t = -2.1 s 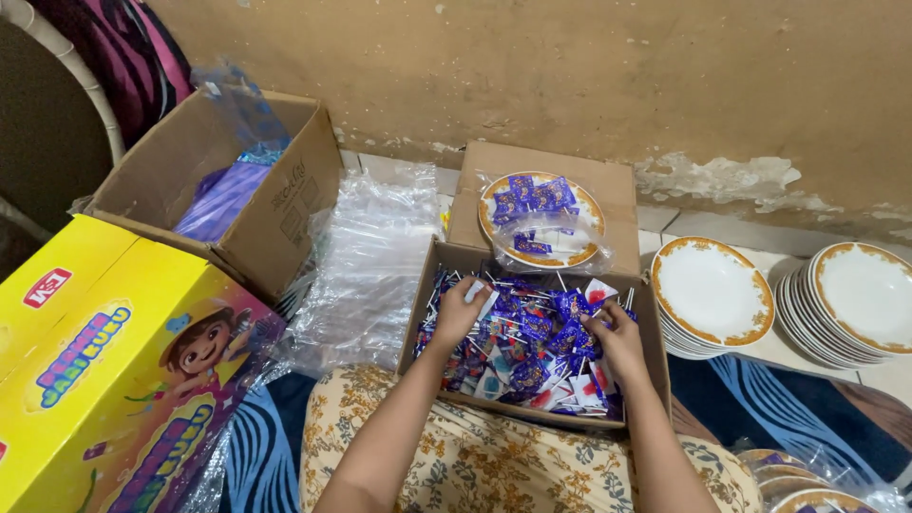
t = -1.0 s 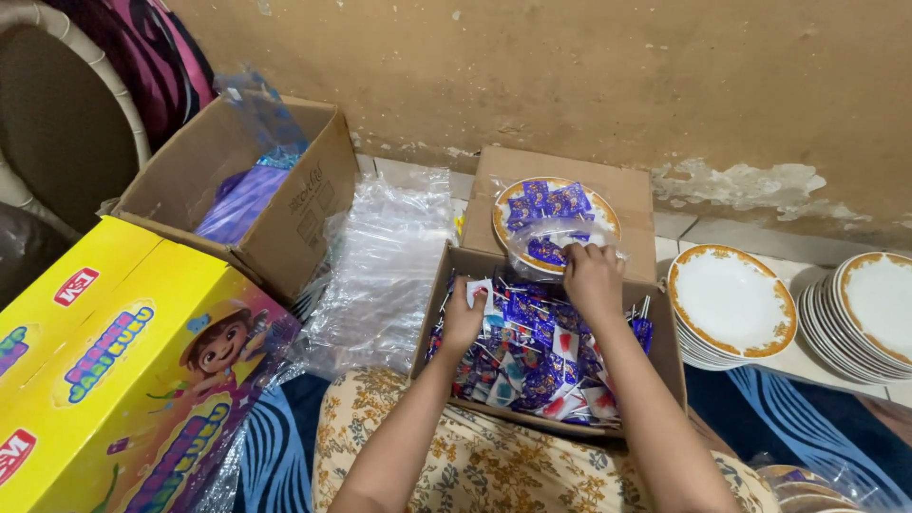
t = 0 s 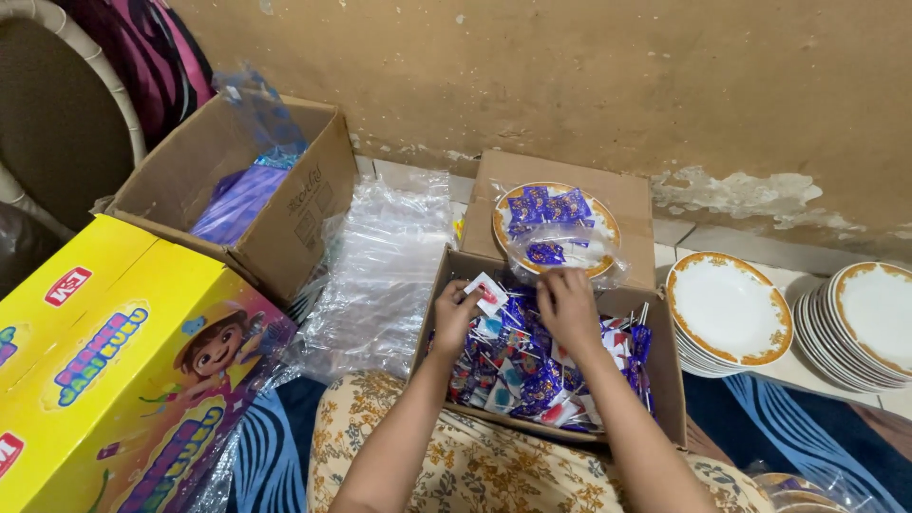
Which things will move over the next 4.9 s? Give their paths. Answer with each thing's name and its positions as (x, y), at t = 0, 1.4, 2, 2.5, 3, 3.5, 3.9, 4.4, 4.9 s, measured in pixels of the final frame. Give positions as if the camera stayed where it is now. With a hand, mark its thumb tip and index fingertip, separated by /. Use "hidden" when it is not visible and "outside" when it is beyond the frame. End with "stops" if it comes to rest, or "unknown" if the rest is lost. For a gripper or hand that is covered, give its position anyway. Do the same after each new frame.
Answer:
white and red wrapped lollipop: (486, 294) (590, 266) hidden hidden hidden hidden hidden hidden hidden
purple wrapped lollipop: hidden hidden (605, 345) (613, 333) (602, 349) (582, 268) (579, 241) (568, 238) hidden
purple wrapped lollipop: hidden hidden hidden hidden (503, 296) (490, 292) (484, 290) (486, 294) (518, 303)
left hand: (482, 288)/(476, 285) (511, 320)/(515, 316) (565, 371)/(578, 353) (557, 357)/(558, 356) (504, 314)/(504, 285) (485, 303)/(499, 283) (485, 296)/(492, 294) (484, 299)/(489, 297) (498, 305)/(505, 298)
right hand: (540, 285)/(539, 279) (598, 292)/(585, 265) (600, 364)/(597, 354) (628, 326)/(630, 327) (598, 363)/(594, 355) (595, 298)/(599, 293) (562, 267)/(571, 259) (549, 250)/(566, 246) (526, 308)/(529, 285)

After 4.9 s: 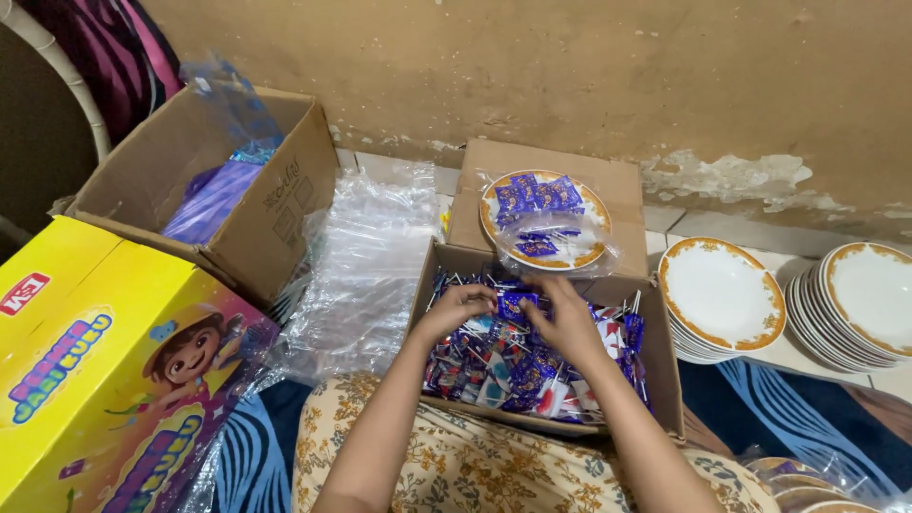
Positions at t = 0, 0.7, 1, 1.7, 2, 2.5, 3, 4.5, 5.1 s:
purple wrapped lollipop: (513, 304) (574, 248) (570, 240) (570, 240) (570, 240) (570, 240) hidden hidden hidden
purple wrapped lollipop: hidden hidden hidden hidden (574, 316) (578, 284) (544, 240) hidden hidden
white and red wrapped lollipop: hidden hidden hidden hidden hidden (477, 279) (476, 274) (504, 293) (556, 244)
left hand: (492, 306)/(499, 298) (467, 289)/(474, 284) (471, 291)/(476, 288) (492, 310)/(510, 293) (492, 325)/(500, 302) (469, 292)/(468, 281) (469, 288)/(470, 273) (485, 281)/(486, 282) (472, 269)/(478, 278)
right hand: (522, 309)/(524, 285) (579, 268)/(582, 252) (567, 276)/(565, 255) (602, 306)/(601, 301) (568, 343)/(565, 310) (596, 301)/(598, 289) (553, 258)/(540, 247) (524, 314)/(522, 310) (563, 256)/(546, 248)

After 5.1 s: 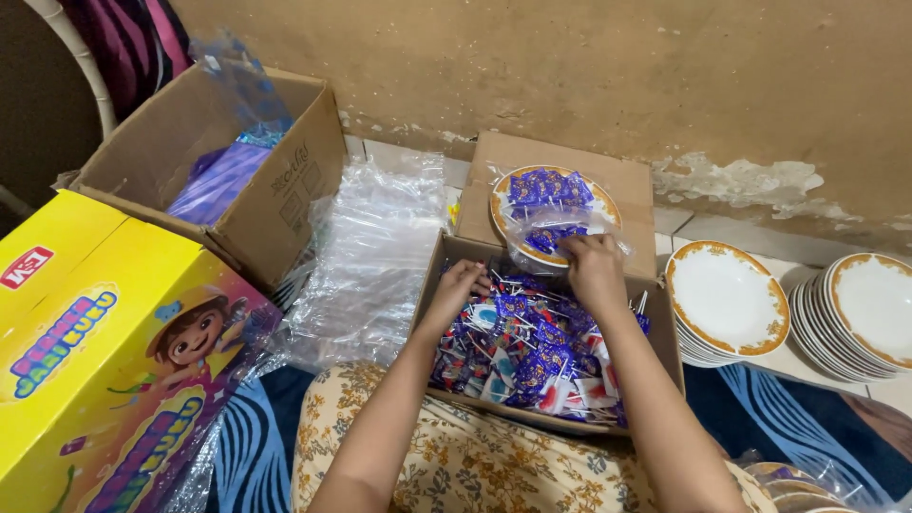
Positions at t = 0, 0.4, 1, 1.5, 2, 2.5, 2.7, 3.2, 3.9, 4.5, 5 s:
purple wrapped lollipop: hidden hidden hidden (582, 311) (584, 254) (561, 244) (552, 246) hidden hidden hidden hidden
purple wrapped lollipop: hidden hidden hidden hidden hidden hidden hidden (489, 304) (480, 302) (511, 293) (554, 245)
left hand: (479, 264)/(485, 273) (492, 304)/(494, 298) (502, 327)/(509, 303) (496, 330)/(499, 316) (507, 334)/(504, 312) (500, 316)/(493, 304) (485, 299)/(478, 295) (510, 315)/(496, 295) (467, 289)/(463, 284) (500, 287)/(509, 281) (562, 269)/(558, 245)
right hand: (572, 255)/(556, 247) (585, 299)/(569, 286) (567, 344)/(574, 319) (578, 315)/(574, 304) (602, 273)/(600, 264) (551, 262)/(564, 245) (556, 248)/(574, 237) (521, 341)/(529, 304) (568, 335)/(560, 324) (581, 336)/(587, 333) (585, 325)/(591, 321)

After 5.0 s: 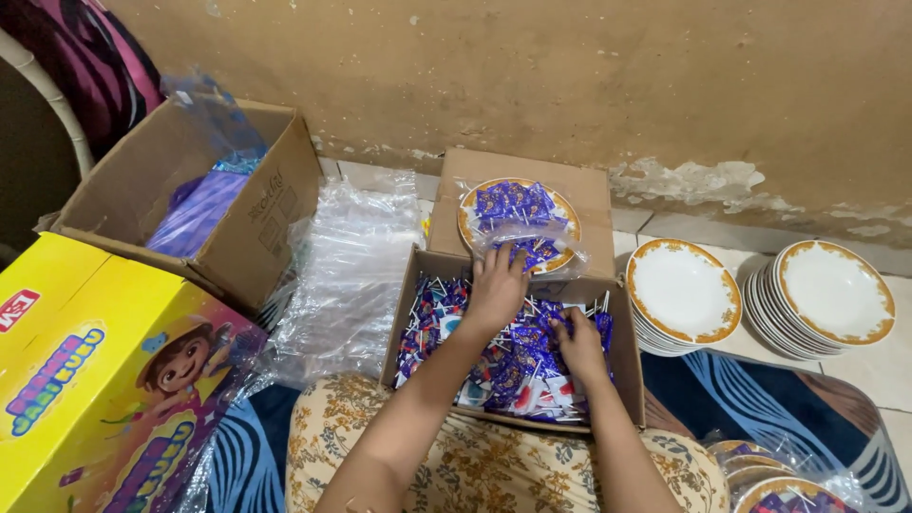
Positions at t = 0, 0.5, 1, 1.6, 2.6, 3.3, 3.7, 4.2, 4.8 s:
purple wrapped lollipop: (561, 323) (564, 320) (564, 301) (511, 247) hidden hidden hidden hidden hidden
purple wrapped lollipop: hidden hidden hidden hidden hidden (571, 337) (570, 328) (551, 280) (540, 247)
bunch of purple wrapped lollipops: hidden hidden hidden hidden hidden (513, 327) (456, 290) (464, 295) (465, 294)
left hand: (527, 274)/(523, 253) (536, 295)/(545, 267) (498, 301)/(509, 294) (473, 311)/(476, 310) (499, 341)/(509, 327) (512, 341)/(507, 322) (449, 302)/(449, 297) (455, 306)/(447, 301) (458, 306)/(453, 299)
right hand: (553, 324)/(559, 320) (558, 324)/(560, 312) (576, 304)/(576, 296) (489, 257)/(496, 251) (572, 345)/(572, 320) (562, 339)/(569, 333) (579, 319)/(577, 314) (559, 293)/(562, 274) (526, 259)/(535, 241)

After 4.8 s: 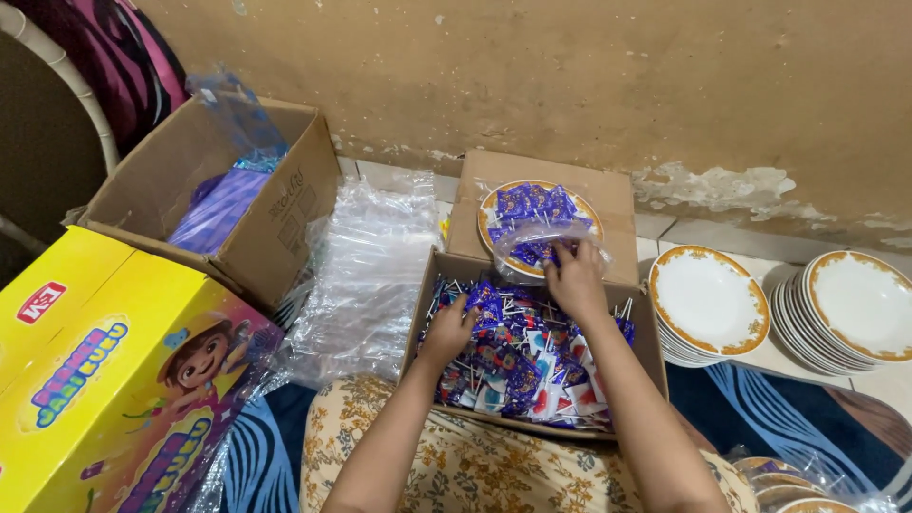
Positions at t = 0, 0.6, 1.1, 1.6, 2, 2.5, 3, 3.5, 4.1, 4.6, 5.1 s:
bunch of purple wrapped lollipops: (482, 299) (488, 311) (472, 292) (475, 294) (481, 296) (492, 295) (484, 296) (507, 293) (535, 255) stops
purple wrapped lollipop: hidden hidden (551, 275) (530, 251) (531, 254) hidden hidden hidden hidden hidden hidden
purple and red wrapped lollipop: hidden hidden hidden hidden hidden (525, 315) (558, 261) (559, 254) hidden hidden hidden
left hand: (474, 311)/(469, 303) (481, 319)/(480, 296) (466, 301)/(464, 291) (468, 308)/(466, 298) (472, 310)/(473, 303) (481, 310)/(485, 300) (476, 309)/(480, 311) (491, 303)/(496, 283) (564, 290)/(556, 261) (564, 285)/(544, 256) (527, 343)/(547, 326)
right hand: (545, 265)/(553, 246) (521, 333)/(511, 325) (566, 300)/(564, 295) (529, 256)/(537, 260) (526, 274)/(523, 268) (536, 323)/(529, 314) (565, 270)/(565, 259) (569, 357)/(570, 342) (553, 365)/(551, 347) (558, 365)/(553, 347) (598, 344)/(600, 319)

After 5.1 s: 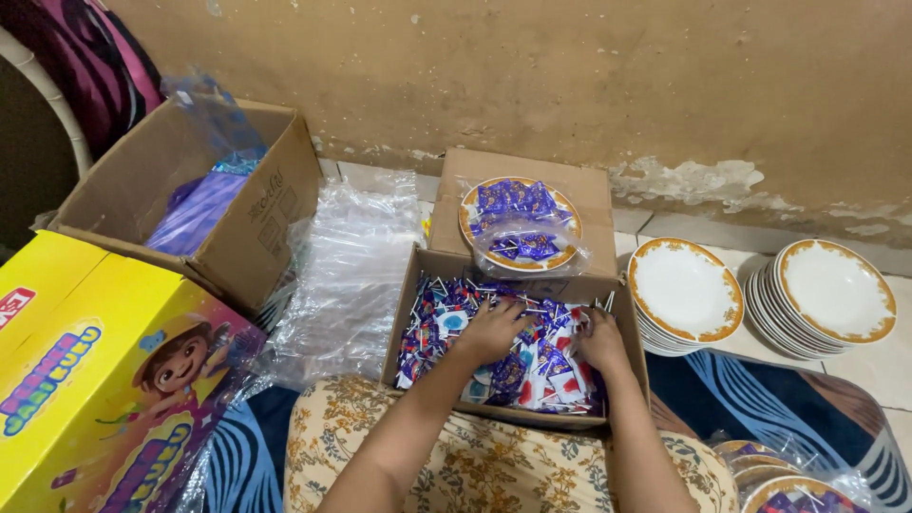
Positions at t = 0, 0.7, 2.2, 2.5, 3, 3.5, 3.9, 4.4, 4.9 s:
white and red wrapped lollipop: (581, 319) (572, 314) (560, 288) (524, 252) hidden hidden hidden hidden hidden
white and red wrapped lollipop: hidden hidden hidden (470, 292) (494, 310) (559, 269) (554, 252) (544, 245) (544, 245)
left hand: (509, 336)/(529, 318) (499, 333)/(502, 315) (473, 317)/(465, 315) (469, 313)/(461, 308) (482, 315)/(487, 304) (474, 314)/(478, 309) (471, 317)/(475, 314) (464, 290)/(463, 266) (474, 257)/(476, 241)
right hand: (579, 335)/(581, 310) (569, 323)/(568, 308) (560, 295)/(572, 284) (528, 266)/(521, 260) (522, 296)/(515, 289) (562, 277)/(561, 265) (552, 271)/(546, 257) (574, 269)/(580, 254) (574, 260)/(573, 250)

